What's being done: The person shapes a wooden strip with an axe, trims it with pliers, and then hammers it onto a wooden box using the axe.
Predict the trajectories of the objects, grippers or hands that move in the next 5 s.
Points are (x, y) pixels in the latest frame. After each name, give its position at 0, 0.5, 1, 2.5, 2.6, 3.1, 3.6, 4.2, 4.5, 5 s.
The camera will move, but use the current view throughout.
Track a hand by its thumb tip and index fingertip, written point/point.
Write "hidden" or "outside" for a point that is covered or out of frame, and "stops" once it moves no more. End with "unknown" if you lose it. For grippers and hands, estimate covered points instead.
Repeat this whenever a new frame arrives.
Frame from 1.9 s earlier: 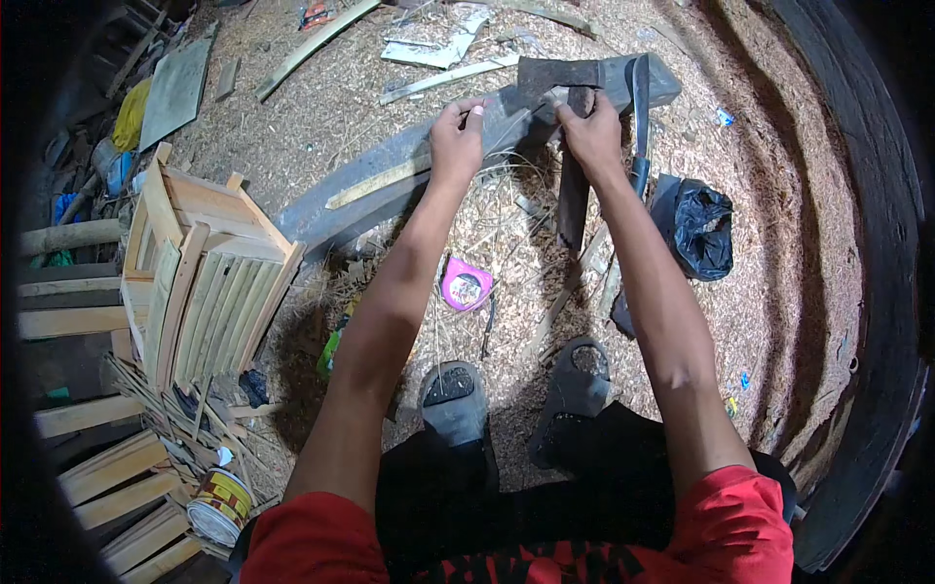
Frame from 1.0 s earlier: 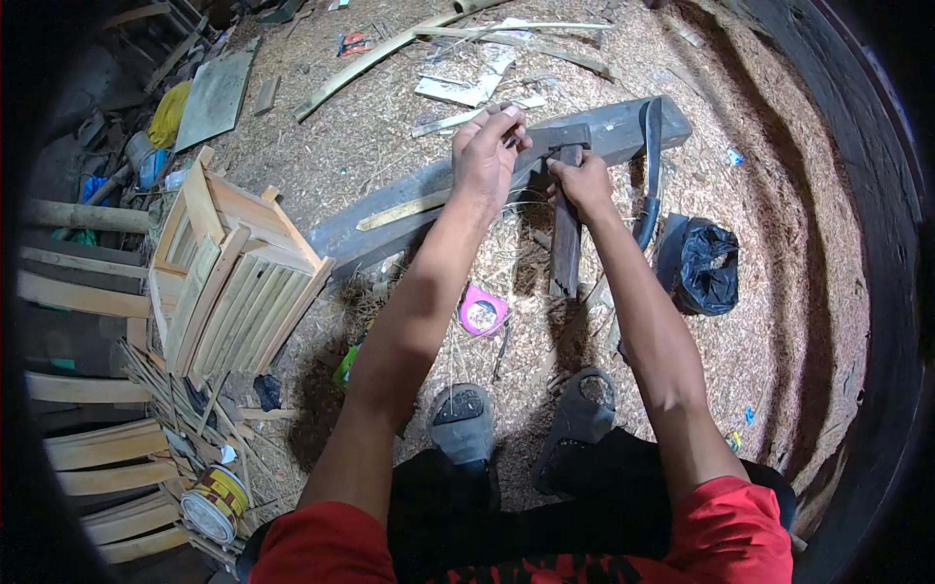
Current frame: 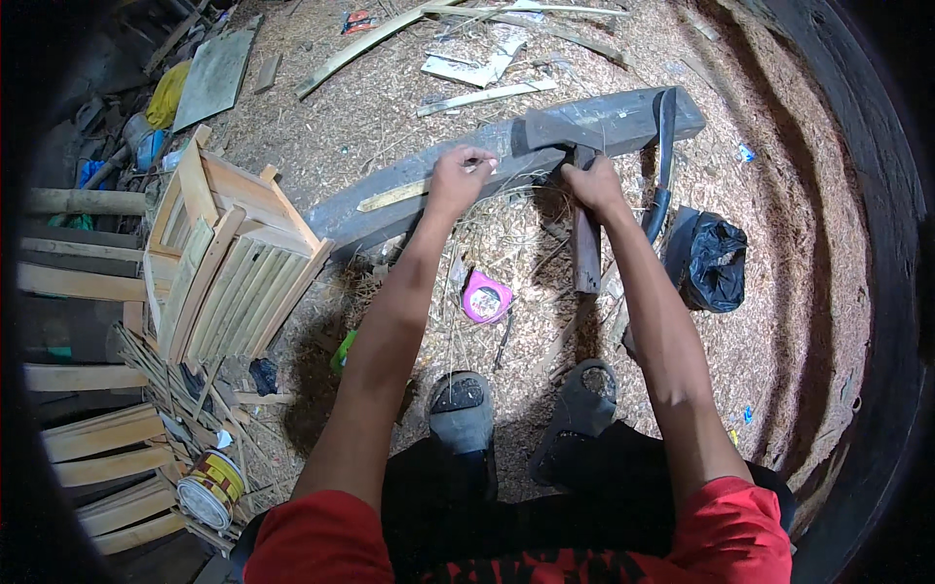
axe with dark wooden handle: (577, 155) (579, 155) (555, 143) (567, 149) (567, 150) (567, 151) (566, 150) (564, 149) (564, 147) (521, 144)
left hand: (492, 159)/(490, 153) (521, 156)/(520, 151) (520, 156)/(519, 151) (481, 161)/(486, 155) (481, 163)/(486, 157) (479, 160)/(482, 155) (484, 159)/(486, 153) (484, 160)/(487, 154) (485, 160)/(487, 153) (485, 165)/(462, 126)
right hand: (565, 165)/(581, 164) (558, 162)/(568, 170) (542, 165)/(561, 168) (552, 165)/(569, 169) (553, 166)/(569, 170) (552, 167)/(569, 168) (553, 169)/(568, 165) (553, 169)/(568, 165) (553, 168)/(568, 166) (511, 172)/(527, 171)

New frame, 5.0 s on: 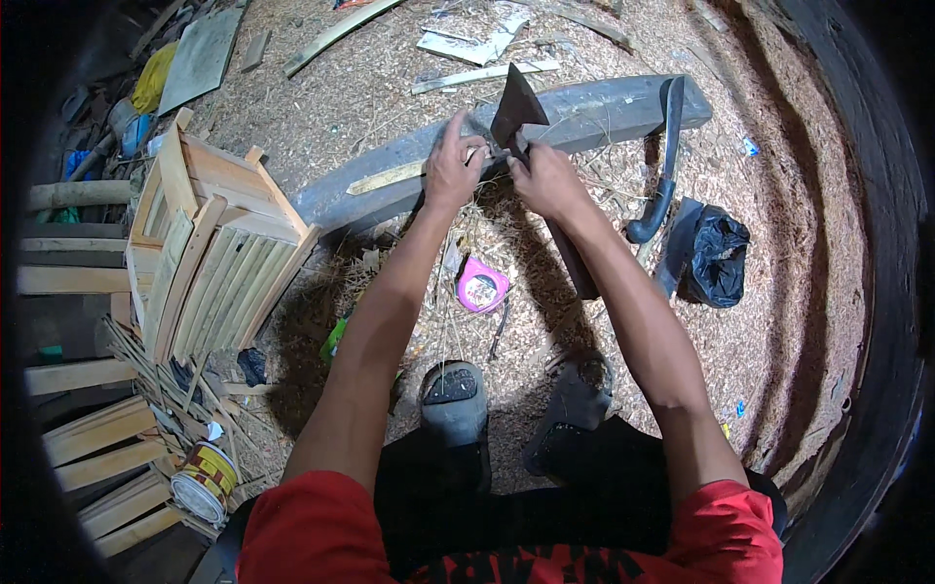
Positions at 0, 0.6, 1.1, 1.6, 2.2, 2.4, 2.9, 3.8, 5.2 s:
axe with dark wooden handle: (523, 126) (499, 116) (504, 123) (507, 119) (500, 122) (499, 113) stops
left hand: (483, 146)/(460, 105) (479, 148)/(453, 103) (483, 150)/(451, 104) (481, 154)/(475, 142) (480, 156)/(475, 147) (478, 154)/(473, 146) (478, 157)/(476, 148) stops

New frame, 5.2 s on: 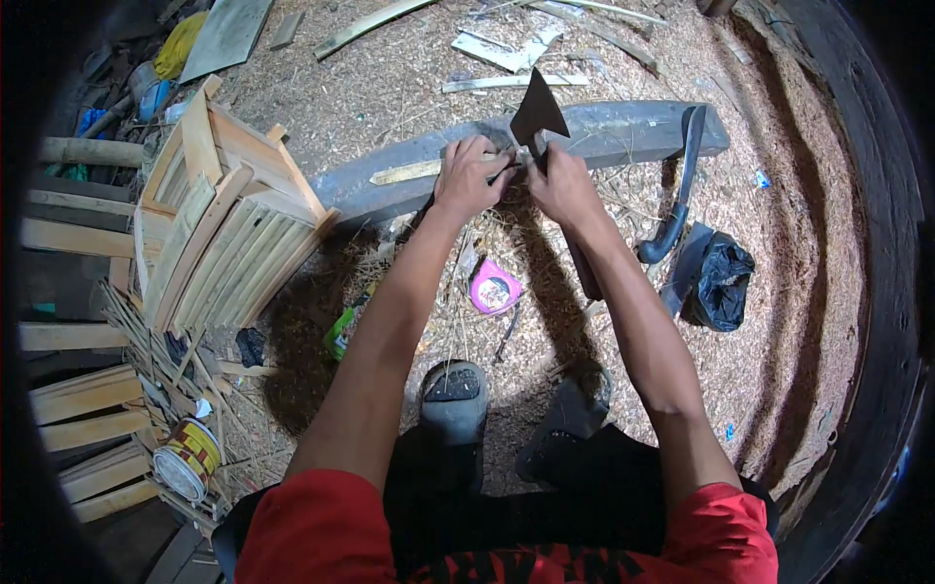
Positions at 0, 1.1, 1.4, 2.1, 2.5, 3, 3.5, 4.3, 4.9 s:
axe with dark wooden handle: (538, 126) (565, 149) (565, 149) (607, 141) (613, 144) (614, 147) (616, 146) (617, 154) (612, 172)
left hand: (508, 169)/(510, 158) (507, 148)/(503, 145) (507, 145)/(500, 144) (538, 135)/(541, 129) (559, 138)/(564, 136) (566, 138)/(567, 140) (571, 150)/(569, 142) (560, 146)/(557, 141) (556, 146)/(552, 142)
right hand: (533, 158)/(544, 157) (545, 166)/(560, 172) (546, 167)/(561, 173) (566, 141)/(574, 139) (570, 137)/(580, 136) (575, 144)/(585, 143) (577, 146)/(588, 144) (586, 151)/(593, 153) (586, 175)/(595, 177)

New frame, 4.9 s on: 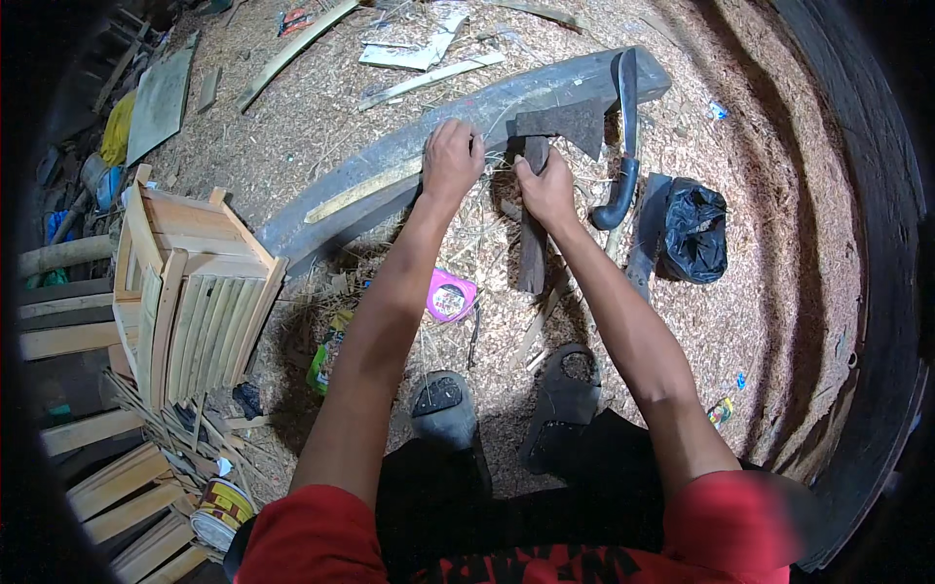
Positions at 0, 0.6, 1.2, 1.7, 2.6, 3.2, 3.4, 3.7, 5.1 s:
axe with dark wooden handle: (545, 143) (521, 127) (534, 137) (536, 138) (495, 130) (492, 127) (504, 123) (496, 126) (487, 127)
left hand: (478, 133)/(474, 130) (459, 126)/(456, 123) (480, 141)/(478, 136) (481, 156)/(483, 141) (481, 162)/(479, 142) (481, 163)/(478, 139) (481, 168)/(478, 139) (480, 169)/(477, 135) (474, 175)/(476, 139)
right hand: (517, 155)/(530, 153) (495, 148)/(504, 142) (512, 155)/(527, 151) (514, 155)/(530, 153) (505, 168)/(512, 141) stops

